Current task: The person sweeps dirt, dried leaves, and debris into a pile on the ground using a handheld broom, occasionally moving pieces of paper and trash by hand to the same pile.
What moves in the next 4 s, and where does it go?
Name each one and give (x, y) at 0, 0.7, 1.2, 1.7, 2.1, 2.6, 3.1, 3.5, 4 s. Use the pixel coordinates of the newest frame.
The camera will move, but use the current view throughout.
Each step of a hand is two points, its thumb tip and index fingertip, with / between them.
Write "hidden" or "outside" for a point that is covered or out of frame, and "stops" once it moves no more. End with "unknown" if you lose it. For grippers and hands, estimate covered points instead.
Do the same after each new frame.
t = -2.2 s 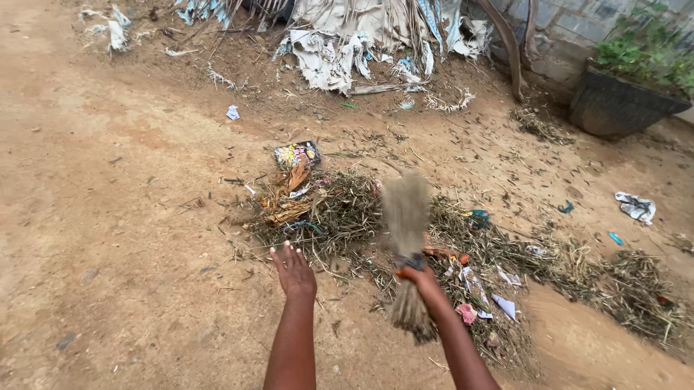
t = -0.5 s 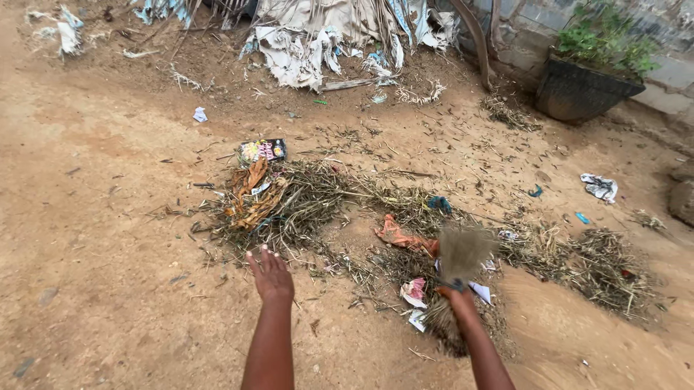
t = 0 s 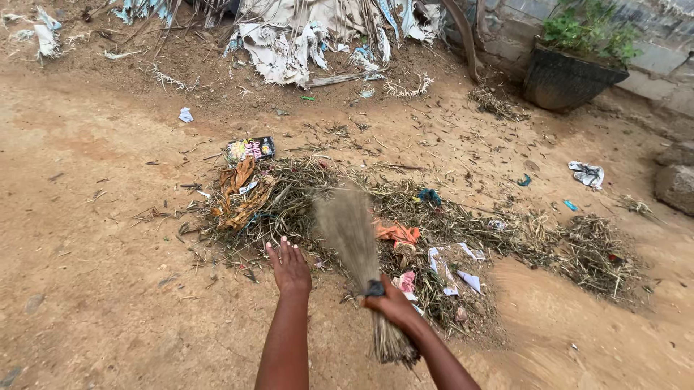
straw hand broom: (365, 271) (381, 286) (362, 291) (404, 320) (407, 301) (412, 320) (484, 336) (403, 319) (504, 350)
orange plastic scrap: (397, 233) (397, 233) (338, 213) (333, 219) stops
small printed white packet: hidden hidden (406, 309) (399, 315) (393, 319) stops
left hand: (300, 277)/(296, 246) (290, 278)/(293, 246) (299, 272)/(296, 245) (315, 274)/(313, 247) (333, 273)/(324, 245) (335, 273)/(331, 245) (316, 273)/(312, 240) (338, 283)/(341, 248) (395, 300)/(398, 273)
right hand: (370, 304)/(377, 285) (382, 318)/(388, 299) (365, 318)/(368, 301) (396, 347)/(408, 329) (399, 321)/(408, 303) (409, 347)/(407, 336) (467, 349)/(478, 342) (405, 358)/(412, 331) (491, 372)/(506, 359)

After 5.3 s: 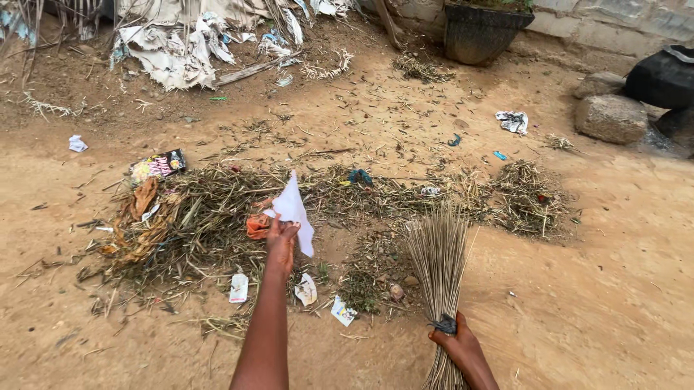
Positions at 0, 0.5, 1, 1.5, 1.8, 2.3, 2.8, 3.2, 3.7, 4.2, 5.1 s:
straw hand broom: (442, 301) (440, 338) (424, 317) (360, 327) (448, 333) (328, 324) (434, 331) (403, 313) (378, 307) (446, 299) (350, 325)
large white paper sheet: (292, 212) (250, 214) stops
left hand: (299, 224)/(280, 212) (258, 274)/(240, 241) (250, 280)/(234, 244) (245, 281)/(234, 246) (240, 285)/(231, 248) (244, 287)/(242, 251) (273, 272)/(268, 237) (264, 286)/(261, 248) (254, 295)/(257, 258) (233, 301)/(232, 268) (227, 301)/(223, 265)
right hand: (434, 334)/(456, 314) (424, 360)/(445, 342) (410, 341)/(437, 317) (349, 363)/(370, 332) (423, 345)/(456, 344) (333, 372)/(360, 336) (416, 344)/(434, 339) (396, 336)/(411, 320) (371, 332)/(384, 315) (429, 306)/(453, 303) (333, 352)/(352, 331)

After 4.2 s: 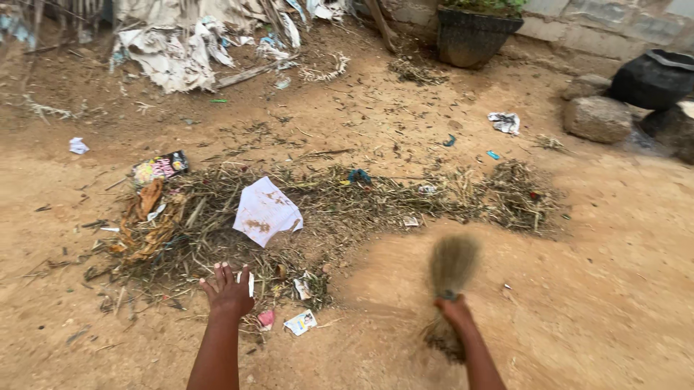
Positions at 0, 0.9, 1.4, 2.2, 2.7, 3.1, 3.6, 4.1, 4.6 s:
straw hand broom: (449, 290) (359, 317) (409, 328) (425, 299) (335, 258) (467, 295) (388, 254) (464, 274) (555, 265)
left hand: (247, 297)/(244, 265) (241, 296)/(236, 262) (251, 283)/(251, 257) (262, 261)/(252, 233) (300, 276)/(291, 249) (320, 265)/(320, 239) (272, 283)/(272, 256) (354, 275)/(368, 249) (371, 270)/(375, 241)
right hand: (433, 297)/(456, 294) (344, 342)/(360, 324) (400, 346)/(423, 329) (412, 310)/(428, 306) (333, 284)/(352, 254) (451, 288)/(451, 295) (395, 277)/(397, 261) (456, 286)/(456, 286) (550, 271)/(567, 269)

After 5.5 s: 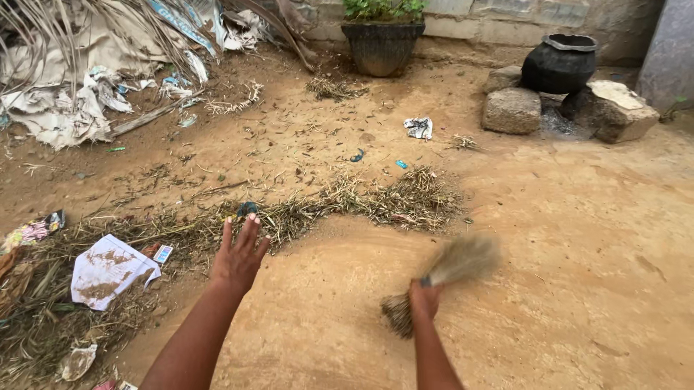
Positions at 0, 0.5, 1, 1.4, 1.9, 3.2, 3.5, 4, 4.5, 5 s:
straw hand broom: (437, 277) (364, 272) (408, 277) (419, 273) (359, 275) (507, 284) (424, 260) (453, 231) (395, 249) (455, 237)
left hand: (241, 262)/(271, 235) (309, 266)/(328, 241) (298, 278)/(311, 255) (328, 266)/(344, 243) (324, 274)/(328, 259) (302, 260)/(305, 239) (321, 259)/(328, 239) (306, 256)/(310, 235) (329, 259)/(335, 237) (333, 254)/(346, 229)
right hand: (405, 282)/(426, 282) (359, 293)/(367, 293) (395, 293)/(401, 293) (411, 294)/(419, 279) (367, 297)/(381, 282) (486, 288)/(501, 289) (410, 271)/(416, 273) (448, 245)/(454, 244) (406, 267)/(409, 251) (444, 245)/(458, 240)

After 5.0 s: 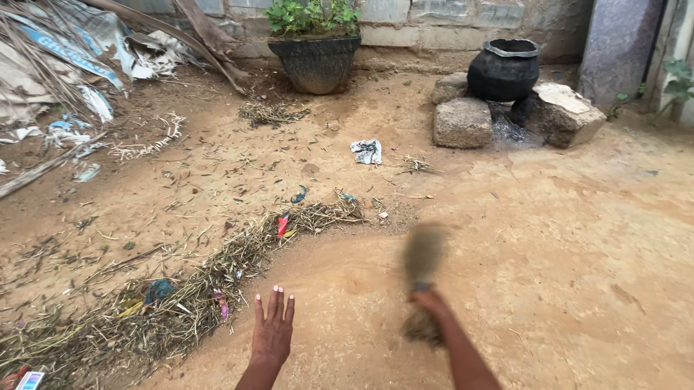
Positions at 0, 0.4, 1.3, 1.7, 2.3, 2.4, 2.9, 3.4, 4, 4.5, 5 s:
straw hand broom: (422, 282) (398, 264) (411, 263) (353, 286) (489, 324) (444, 310) (414, 271) (337, 259) (341, 266) (444, 243) (405, 235)
left hand: (274, 333)/(290, 296) (274, 325)/(284, 289) (317, 277)/(331, 246) (303, 274)/(310, 247) (328, 254)/(335, 232) (322, 259)/(332, 234) (310, 258)/(306, 233) (292, 256)/(294, 242) (278, 263)/(278, 236) (272, 259)/(274, 233) (288, 249)/(290, 225)
right hand: (411, 295)/(426, 283) (394, 273)/(399, 278) (405, 280)/(415, 268) (355, 310)/(367, 292) (467, 325)/(479, 329) (429, 319)/(439, 318) (402, 285)/(425, 276) (342, 283)/(354, 260) (346, 282)/(352, 271) (421, 251)/(429, 250) (404, 252)/(414, 251)

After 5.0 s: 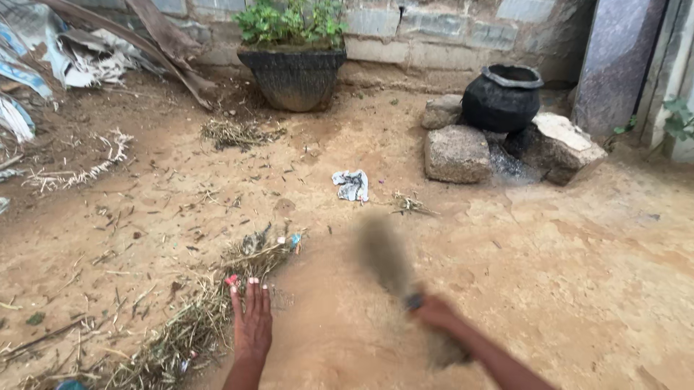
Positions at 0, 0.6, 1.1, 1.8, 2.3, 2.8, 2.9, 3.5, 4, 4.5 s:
straw hand broom: (406, 290) (367, 303) (427, 278) (428, 277) (418, 266) (408, 283) (395, 282) (406, 290) (433, 277) (350, 280)
left hand: (262, 318)/(266, 286) (276, 318)/(281, 283) (269, 323)/(280, 287) (322, 282)/(336, 251) (301, 281)/(313, 254) (308, 281)/(322, 256) (316, 278)/(328, 254) (305, 277)/(318, 250) (308, 266)/(317, 243) (306, 264)/(312, 236)
right hand: (406, 314)/(416, 310) (377, 329)/(378, 301) (412, 287)/(422, 281) (412, 282)/(435, 283) (415, 285)/(431, 266) (406, 308)/(414, 291) (400, 306)/(404, 278) (400, 309)/(417, 293) (420, 284)/(441, 282) (354, 301)/(364, 276)

